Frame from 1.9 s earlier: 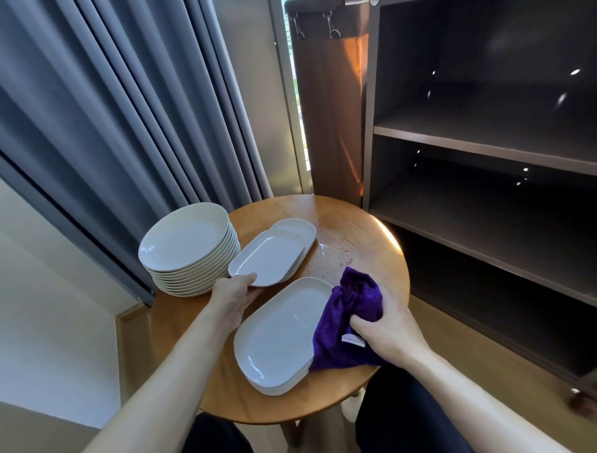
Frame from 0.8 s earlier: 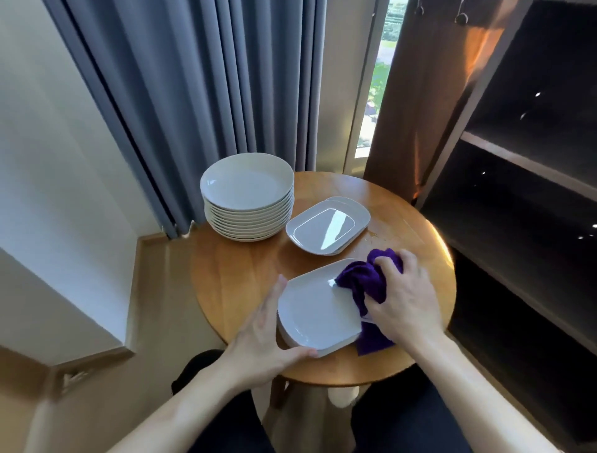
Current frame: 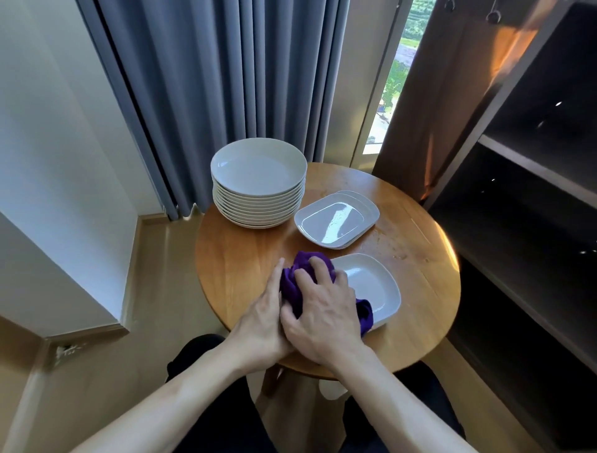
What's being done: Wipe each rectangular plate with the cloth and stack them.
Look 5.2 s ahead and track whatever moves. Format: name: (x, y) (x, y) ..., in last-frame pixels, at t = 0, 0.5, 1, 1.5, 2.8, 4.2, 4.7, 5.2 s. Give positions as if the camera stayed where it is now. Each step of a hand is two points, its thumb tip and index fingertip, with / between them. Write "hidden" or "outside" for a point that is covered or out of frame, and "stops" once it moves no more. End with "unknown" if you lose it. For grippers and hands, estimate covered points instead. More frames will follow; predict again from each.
purple cloth: (315, 285) (332, 304) (356, 287) (337, 306) (370, 294) (413, 317) (411, 318) (410, 313)
white rectangular plate: (353, 291) (353, 291) (353, 291) (353, 291) (353, 291) (348, 293) (336, 286) (332, 296)
left hand: (316, 334)/(284, 255) (321, 344)/(287, 254) (317, 348)/(287, 263) (317, 342)/(293, 267) (324, 254)/(315, 238) (320, 324)/(313, 320) (295, 290)/(306, 303) (290, 305)/(299, 307)
right hand: (286, 306)/(296, 290) (335, 318)/(343, 314) (321, 282)/(335, 274) (317, 318)/(322, 310) (360, 311)/(369, 284) (421, 296)/(423, 294) (420, 296)/(423, 293) (422, 289)/(421, 289)

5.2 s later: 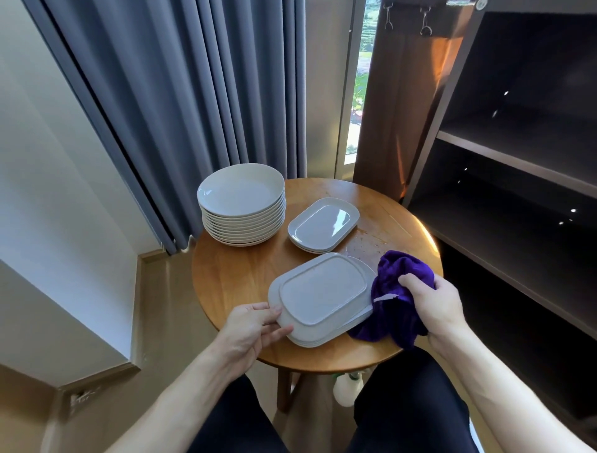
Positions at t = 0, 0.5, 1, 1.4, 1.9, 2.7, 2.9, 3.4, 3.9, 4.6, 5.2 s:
purple cloth: (394, 299) (339, 277) (307, 303) (298, 289) (330, 256) (277, 290) (278, 282) (338, 276) (373, 298) (308, 303) (368, 288)
white rectangular plate: (320, 293) (307, 309) (317, 288) (321, 286) (312, 298) (323, 288) (330, 287) (322, 299) (317, 297) (310, 287) (308, 296)
left hand: (283, 308)/(293, 309) (278, 287)/(295, 298) (279, 298)/(289, 317) (264, 288)/(296, 288) (299, 322)/(285, 307) (277, 327)/(296, 311) (301, 329)/(298, 305) (306, 333)/(289, 306) (299, 333)/(288, 307) (287, 316)/(292, 310) (286, 302)/(283, 300)
right hand: (401, 275)/(399, 275) (352, 259)/(349, 249) (298, 324)/(313, 284) (283, 312)/(302, 289) (323, 270)/(343, 250) (282, 317)/(278, 286) (277, 288)/(276, 273) (317, 257)/(328, 256) (354, 270)/(365, 271) (293, 302)/(313, 280) (362, 263)/(368, 261)

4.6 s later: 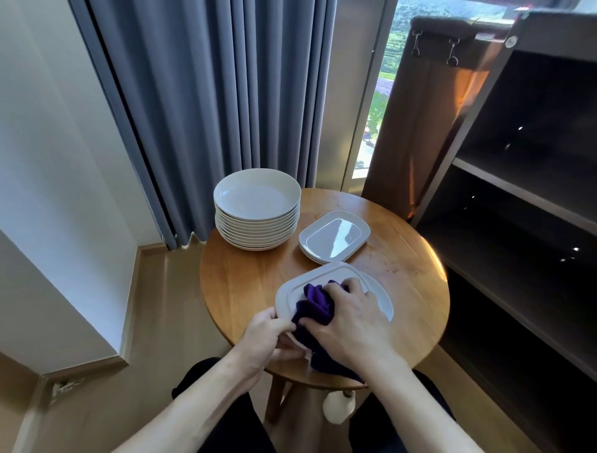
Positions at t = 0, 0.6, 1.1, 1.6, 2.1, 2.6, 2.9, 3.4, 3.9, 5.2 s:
purple cloth: (319, 316) (379, 307) (407, 320) (404, 318) (402, 318) (402, 318) (401, 319) (407, 320) (363, 297) (357, 301)
white rectangular plate: (322, 299) (319, 308) (318, 303) (332, 231) (341, 234) (335, 236) stops
left hand: (296, 327)/(301, 321) (298, 312)/(293, 310) (293, 312)/(288, 295) (317, 255)/(322, 236) (320, 247)/(327, 243) (303, 257)/(319, 253) (305, 261)/(323, 250) (331, 350)/(300, 283) (331, 355)/(296, 277) (328, 353)/(290, 283)
right hand: (305, 313)/(325, 292) (376, 281)/(382, 280) (399, 302)/(406, 305) (397, 299)/(406, 299) (401, 297)/(409, 297) (402, 297)/(410, 296) (401, 297)/(411, 293) (401, 301)/(408, 302) (356, 295)/(370, 278) (368, 281)/(370, 280)

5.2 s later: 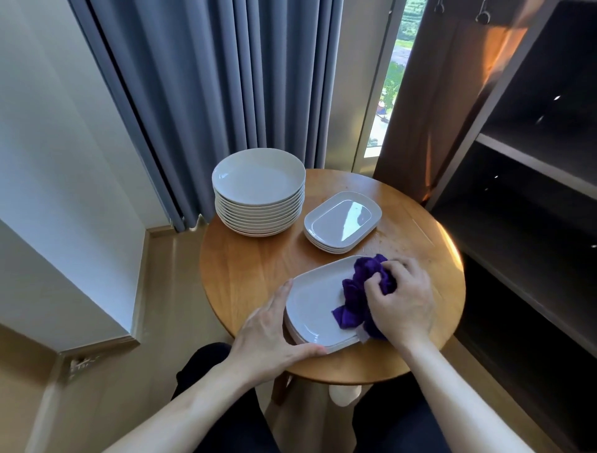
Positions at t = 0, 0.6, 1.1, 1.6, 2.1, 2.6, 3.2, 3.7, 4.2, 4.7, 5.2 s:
purple cloth: (363, 293) (327, 322) (398, 316) (432, 313) (446, 322) (427, 317) (351, 299) (314, 300) (316, 308) (354, 288) (311, 331)
white rectangular plate: (331, 302) (331, 302) (331, 302) (339, 302) (363, 308) (330, 304) (324, 305) (327, 304) (328, 301) (328, 304) (332, 291)
left hand: (329, 351)/(291, 274) (326, 348)/(288, 277) (321, 348)/(317, 300) (318, 344)/(326, 328) (314, 297)/(332, 312) (282, 292)/(301, 295) (300, 318)/(306, 298) (290, 325)/(299, 298) (279, 322)/(295, 301) (295, 314)/(292, 302) (292, 317)/(301, 296)
right hand: (376, 272)/(378, 271) (322, 333)/(337, 310) (416, 304)/(419, 299) (450, 296)/(447, 294) (448, 296)/(448, 297) (436, 300)/(438, 297) (342, 329)/(349, 272) (313, 333)/(311, 294) (282, 309)/(280, 286) (348, 273)/(362, 271) (292, 337)/(314, 324)

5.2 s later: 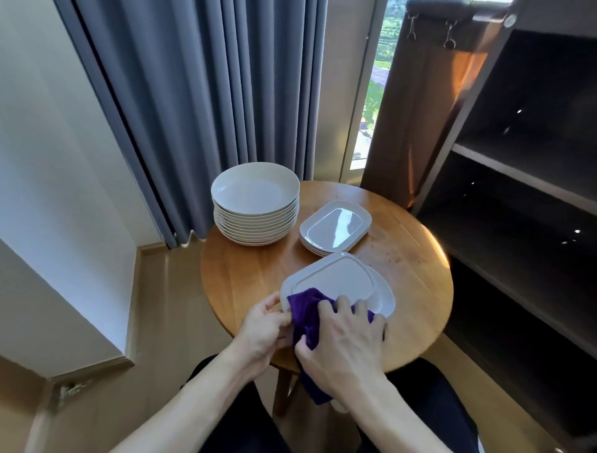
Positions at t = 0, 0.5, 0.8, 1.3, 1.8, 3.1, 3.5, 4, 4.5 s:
purple cloth: (315, 327) (307, 310) (352, 286) (402, 312) (394, 315) (397, 312) (397, 320) (378, 310) (365, 311)
white rectangular plate: (331, 291) (334, 292) (319, 301) (303, 275) (330, 209) (337, 224) stops
left hand: (296, 316)/(303, 295) (276, 288)/(298, 292) (304, 316)/(294, 302) (282, 292)/(272, 274) (312, 232)/(322, 213) (341, 288)/(327, 258) (329, 348)/(297, 279) (324, 345)/(293, 277) (319, 343)/(293, 280)
right hand: (297, 333)/(317, 321) (281, 286)/(302, 281) (349, 264)/(363, 261) (402, 287)/(413, 293) (396, 292)/(408, 286) (400, 288)/(412, 281) (394, 293)/(401, 287) (363, 295)/(377, 275) (305, 312)/(325, 308)

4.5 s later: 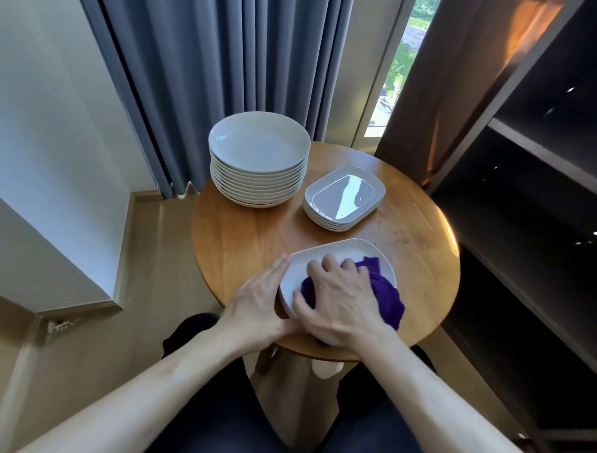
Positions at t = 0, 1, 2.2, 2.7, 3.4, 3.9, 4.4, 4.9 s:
purple cloth: (366, 294) (345, 285) (355, 309) (416, 316) (411, 313) stops
white rectangular plate: (336, 278) (336, 278) (336, 278) (336, 278) (336, 278) (330, 283) (334, 278) (343, 267)
left hand: (311, 323)/(290, 251) (310, 324)/(290, 250) (309, 323)/(286, 253) (309, 325)/(296, 270) (289, 349)/(281, 308) (281, 339)/(282, 310) (306, 311)/(299, 294) (302, 271)/(315, 287)
right hand: (299, 288)/(322, 285) (339, 288)/(352, 246) (341, 309)/(361, 267) (401, 299)/(423, 281) (403, 298)/(418, 282) (403, 295)/(420, 279) stops

